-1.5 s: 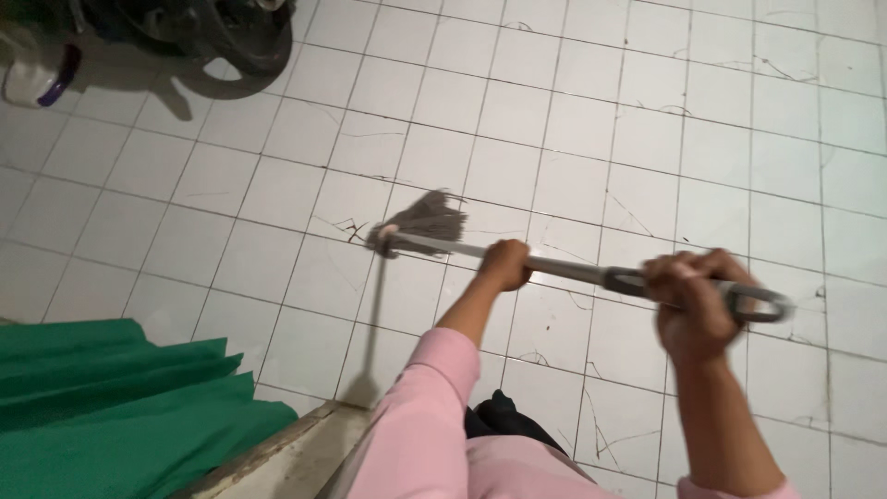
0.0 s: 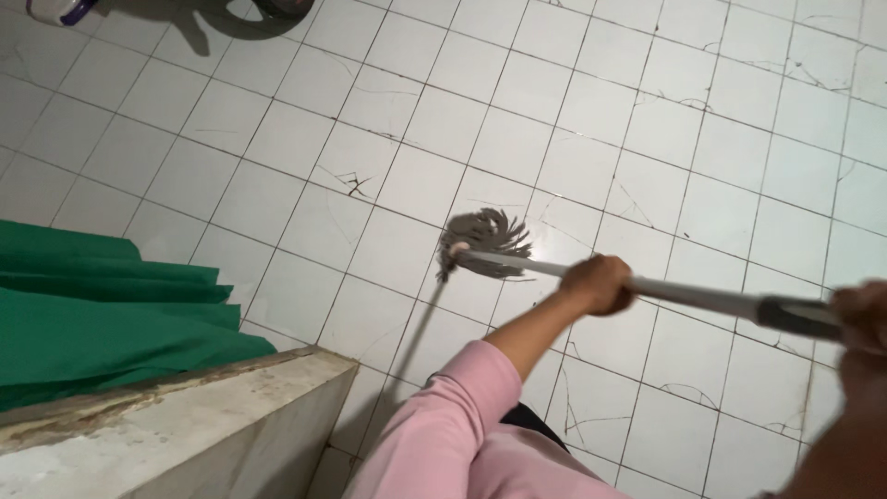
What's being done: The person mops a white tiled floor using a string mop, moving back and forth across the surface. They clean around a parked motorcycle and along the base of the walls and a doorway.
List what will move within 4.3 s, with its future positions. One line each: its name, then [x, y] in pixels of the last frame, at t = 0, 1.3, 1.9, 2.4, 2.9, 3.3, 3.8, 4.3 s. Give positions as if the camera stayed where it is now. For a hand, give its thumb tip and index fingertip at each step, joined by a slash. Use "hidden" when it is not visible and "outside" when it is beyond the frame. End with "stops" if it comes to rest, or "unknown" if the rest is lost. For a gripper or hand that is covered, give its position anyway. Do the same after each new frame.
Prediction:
grey string mop: [654, 290] [590, 298] [377, 295] [531, 309] [549, 310] [417, 255] [491, 308] [539, 330]
left hand: [631, 289]/[622, 293] [570, 298]/[562, 302] [377, 277]/[369, 284] [515, 310]/[512, 313] [536, 310]/[529, 314] [408, 250]/[408, 251] [473, 307]/[469, 310] [519, 325]/[512, 330]
right hand: [850, 278]/[857, 299] [777, 315]/[773, 343] [431, 314]/[443, 327] [683, 305]/[694, 342] [706, 307]/[718, 335] [478, 273]/[491, 288] [634, 316]/[643, 338] [702, 365]/[720, 380]

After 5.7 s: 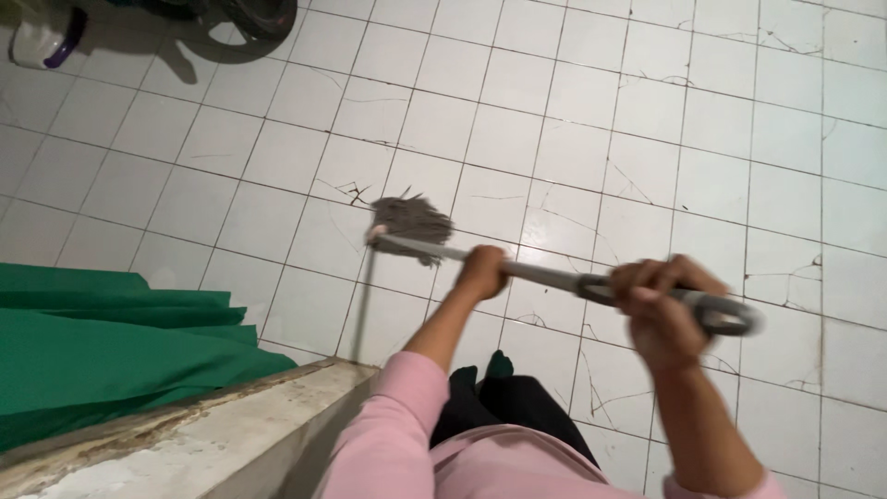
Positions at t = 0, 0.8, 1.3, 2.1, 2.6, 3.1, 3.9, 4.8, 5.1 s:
grey string mop: [532, 273] [683, 241] [759, 222] [481, 191] [540, 188] [683, 217] [602, 226] [630, 178] [485, 192]
left hand: [503, 271]/[502, 272] [640, 248]/[635, 249] [721, 237]/[713, 234] [459, 204]/[455, 198] [513, 204]/[508, 206] [659, 230]/[644, 235] [576, 241]/[569, 245] [595, 195]/[591, 196] [465, 204]/[462, 205]
right hand: [646, 295]/[657, 304] outside outside [546, 196]/[557, 196] [648, 153]/[660, 158] outside [787, 170]/[796, 188] [785, 134]/[794, 148] [561, 169]/[572, 179]

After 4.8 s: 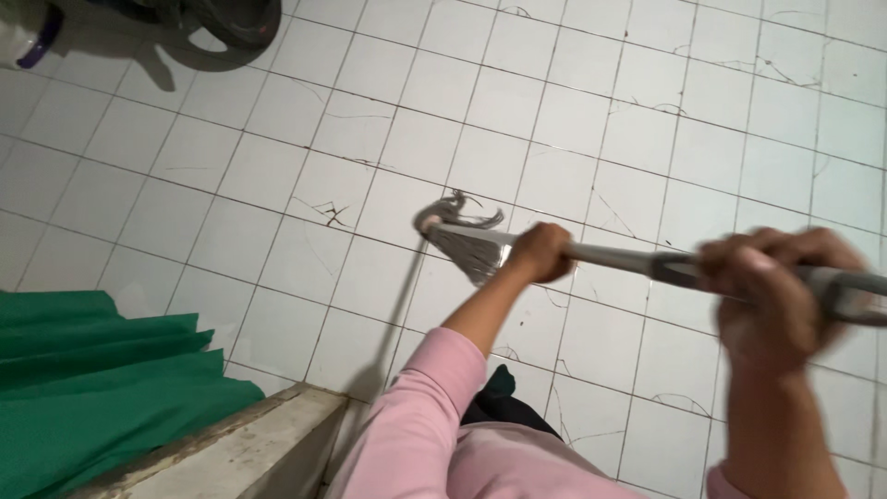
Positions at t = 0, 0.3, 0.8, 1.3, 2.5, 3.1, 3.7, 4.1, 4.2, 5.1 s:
grey string mop: [596, 255] [445, 254] [508, 295] [481, 311] [606, 283] [496, 284] [618, 298] [769, 248] [757, 225] [728, 79]
left hand: [566, 255]/[561, 255] [432, 251]/[428, 251] [490, 292]/[485, 298] [463, 305]/[459, 309] [573, 271]/[564, 275] [480, 274]/[476, 278] [584, 292]/[575, 297] [710, 243]/[698, 252] [698, 227]/[693, 231] [675, 101]/[670, 111]
right hand: [754, 257]/[763, 274] [513, 260]/[523, 272] [642, 282]/[649, 298] [582, 311]/[597, 323] [759, 320]/[763, 342] [597, 307]/[609, 319] [809, 319]/[809, 345] outside outside [873, 31]/outside

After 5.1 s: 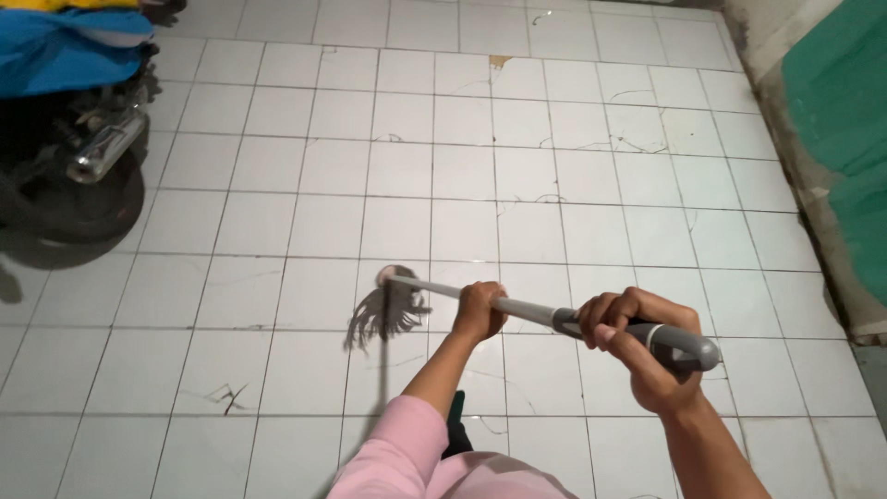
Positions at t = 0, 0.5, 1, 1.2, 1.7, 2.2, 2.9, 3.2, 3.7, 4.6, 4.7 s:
grey string mop: [524, 310] [623, 218] [643, 76] [642, 13] outside outside outside outside outside outside outside
left hand: [501, 295]/[500, 304] [598, 212]/[582, 229] [606, 106]/[594, 121] [606, 48]/[591, 70] outside outside outside outside outside outside outside
right hand: [604, 332]/[619, 344] [762, 234]/[778, 246] outside outside outside outside outside outside outside outside outside

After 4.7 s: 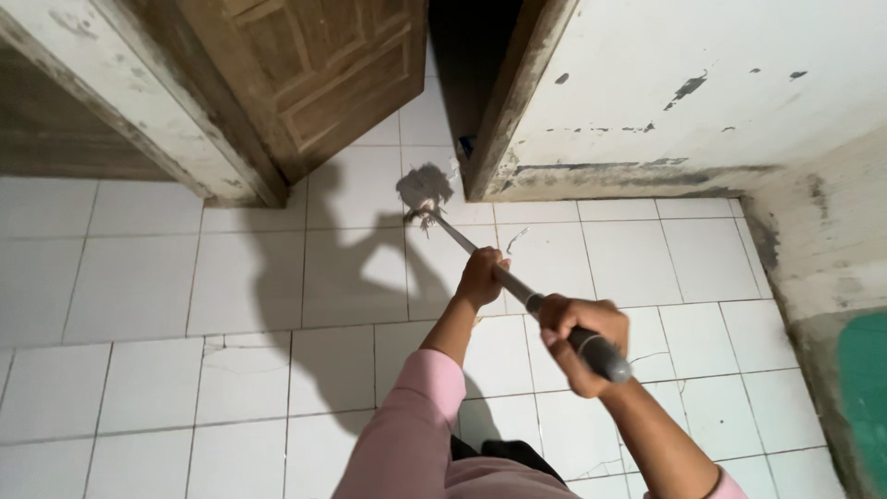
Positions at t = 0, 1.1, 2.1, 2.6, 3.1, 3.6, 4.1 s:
grey string mop: [516, 287] [542, 312] [471, 271] [505, 287] [577, 384] [449, 307] [541, 367]
left hand: [511, 260]/[501, 269] [513, 301]/[513, 302] [461, 267]/[459, 270] [494, 291]/[490, 294] [562, 379]/[546, 375] [432, 308]/[431, 311] [517, 365]/[511, 367]
right hand: [558, 328]/[577, 341] [649, 366]/[671, 375] [531, 298]/[546, 311] [615, 316]/[622, 335] outside [529, 340]/[541, 356] [701, 436]/[707, 460]

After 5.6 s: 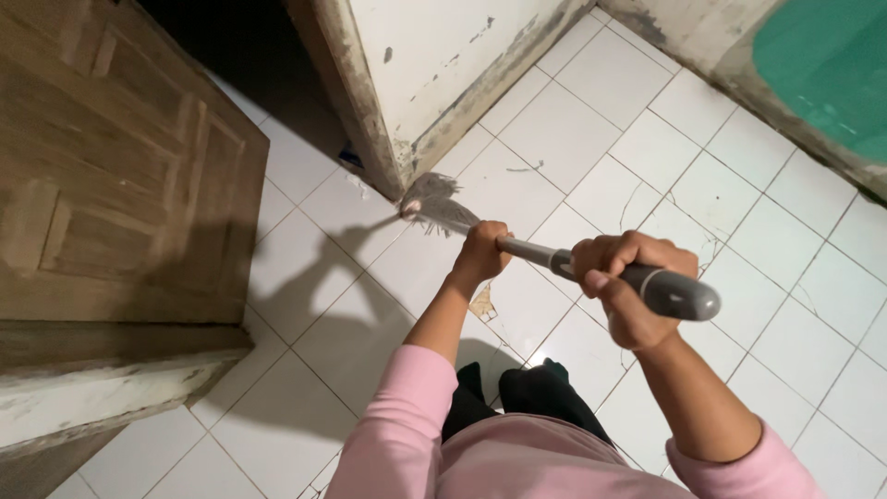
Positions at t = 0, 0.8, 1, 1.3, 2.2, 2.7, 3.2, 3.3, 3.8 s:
grey string mop: [527, 251] [574, 224] [565, 227] [528, 240] [646, 207] [588, 235] [557, 263] [574, 253] [652, 225]
left hand: [511, 238]/[500, 247] [557, 213]/[545, 225] [549, 215]/[538, 226] [505, 239]/[501, 245] [621, 204]/[615, 210] [556, 238]/[550, 244] [525, 272]/[522, 278] [542, 263]/[536, 269] [619, 226]/[607, 231]
right hand: [598, 272]/[620, 288] [657, 222]/[672, 249] [641, 226]/[664, 251] [625, 226]/[646, 239] [734, 207]/[755, 230] [729, 213]/[752, 233] [692, 214]/[705, 226] [730, 208]/[744, 222] [826, 212]/[833, 239]

